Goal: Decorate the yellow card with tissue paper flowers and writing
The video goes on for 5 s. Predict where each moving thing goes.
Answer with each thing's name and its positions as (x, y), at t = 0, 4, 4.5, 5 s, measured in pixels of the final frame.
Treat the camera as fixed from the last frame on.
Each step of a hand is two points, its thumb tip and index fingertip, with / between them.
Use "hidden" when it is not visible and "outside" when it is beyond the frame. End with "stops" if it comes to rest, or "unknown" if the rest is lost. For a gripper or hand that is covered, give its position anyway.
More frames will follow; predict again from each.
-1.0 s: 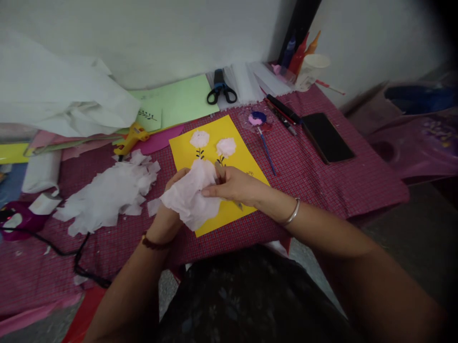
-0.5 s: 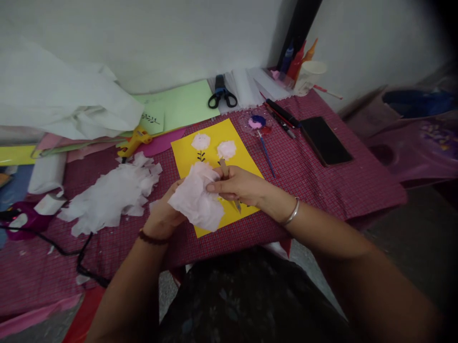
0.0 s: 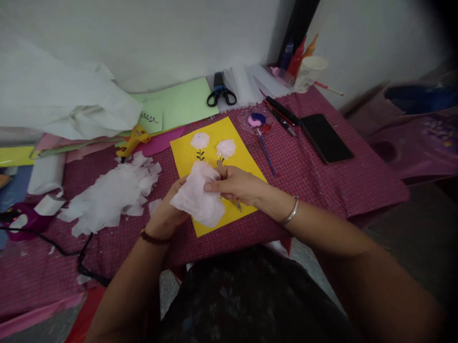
pale pink tissue paper sheet: (198, 194) (198, 182) (199, 186) (202, 184)
left hand: (204, 185)/(206, 179) (201, 180)/(203, 171) (201, 181)/(203, 169) (205, 187)/(209, 177)
right hand: (200, 188)/(214, 187) (208, 180)/(220, 181) (207, 181)/(217, 182) (202, 185)/(206, 180)

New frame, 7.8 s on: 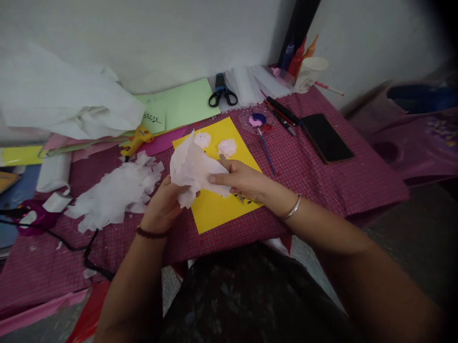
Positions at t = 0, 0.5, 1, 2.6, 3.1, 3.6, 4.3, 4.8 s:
pale pink tissue paper sheet: (195, 171) (196, 183) (194, 169) (195, 168) (199, 211) (207, 225) (198, 210) (191, 222)
thin brown stick tool: (230, 174) (228, 175) (226, 175) hidden (242, 158) hidden hidden (218, 185)

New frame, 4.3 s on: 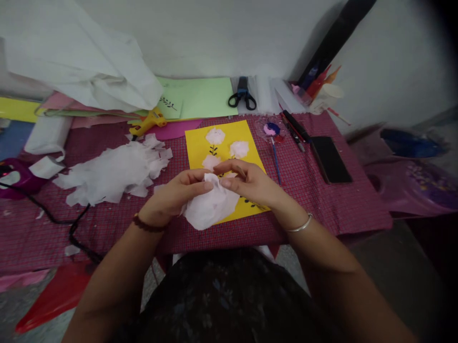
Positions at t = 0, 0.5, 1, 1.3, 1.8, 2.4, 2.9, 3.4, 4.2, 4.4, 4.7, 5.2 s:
pale pink tissue paper sheet: (210, 203) (201, 213) (215, 212) (210, 214) (206, 203) (211, 198) (211, 195) (218, 201) (223, 199) (221, 198) (221, 198) (219, 194)
thin brown stick tool: hidden (234, 182) (236, 178) (234, 179) (241, 174) (241, 172) (244, 170) hidden hidden hidden hidden hidden
right hand: (221, 181)/(218, 170) (210, 193)/(218, 184) (215, 190)/(224, 185) (215, 187)/(225, 186) (222, 173)/(228, 175) (221, 172)/(231, 170) (222, 170)/(234, 170) (223, 176)/(234, 176) (223, 176)/(230, 176) (223, 176)/(231, 176) (224, 176)/(231, 176) (227, 172)/(234, 173)

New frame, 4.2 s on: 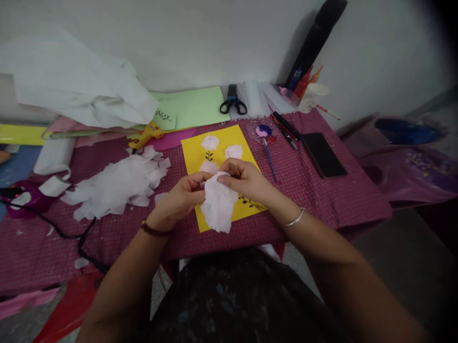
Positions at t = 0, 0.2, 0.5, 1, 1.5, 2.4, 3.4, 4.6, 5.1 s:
pale pink tissue paper sheet: (219, 202) (218, 201) (218, 201) (215, 197) (216, 201) (216, 198) (218, 172) (202, 173) (196, 185)
left hand: (217, 196)/(217, 187) (217, 196)/(215, 190) (217, 194)/(211, 193) (216, 192)/(205, 189) (217, 192)/(213, 189) (212, 187)/(212, 188) (195, 179)/(192, 181) (189, 175)/(179, 169) (190, 168)/(189, 168)
right hand: (217, 179)/(225, 179) (217, 180)/(226, 179) (218, 179)/(226, 179) (221, 175)/(228, 176) (216, 184)/(221, 178) (223, 175)/(230, 173) (232, 161)/(236, 160) (215, 170)/(209, 144) (208, 179)/(213, 176)

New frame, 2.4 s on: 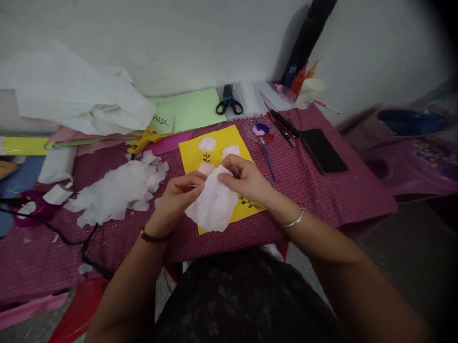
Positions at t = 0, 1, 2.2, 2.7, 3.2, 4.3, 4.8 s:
pale pink tissue paper sheet: (213, 201) (214, 175) (197, 176) (192, 188) (197, 194) (204, 187) (204, 185)
left hand: (208, 189)/(208, 191) (190, 182)/(188, 185) (184, 179)/(175, 174) (185, 172)/(185, 172) (191, 173)/(189, 173) (207, 184)/(207, 180) (207, 184)/(205, 177)
right hand: (219, 177)/(226, 175) (227, 163)/(232, 161) (211, 173)/(203, 147) (205, 182)/(209, 179) (199, 192)/(204, 186) (206, 188)/(212, 187) (209, 190)/(216, 190)

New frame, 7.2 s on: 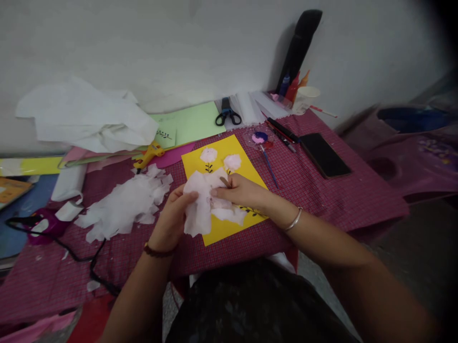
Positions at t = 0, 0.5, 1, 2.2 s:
right hand: (211, 193)/(225, 199) (209, 192)/(223, 196) (207, 206)/(215, 193) (217, 191)/(219, 190)

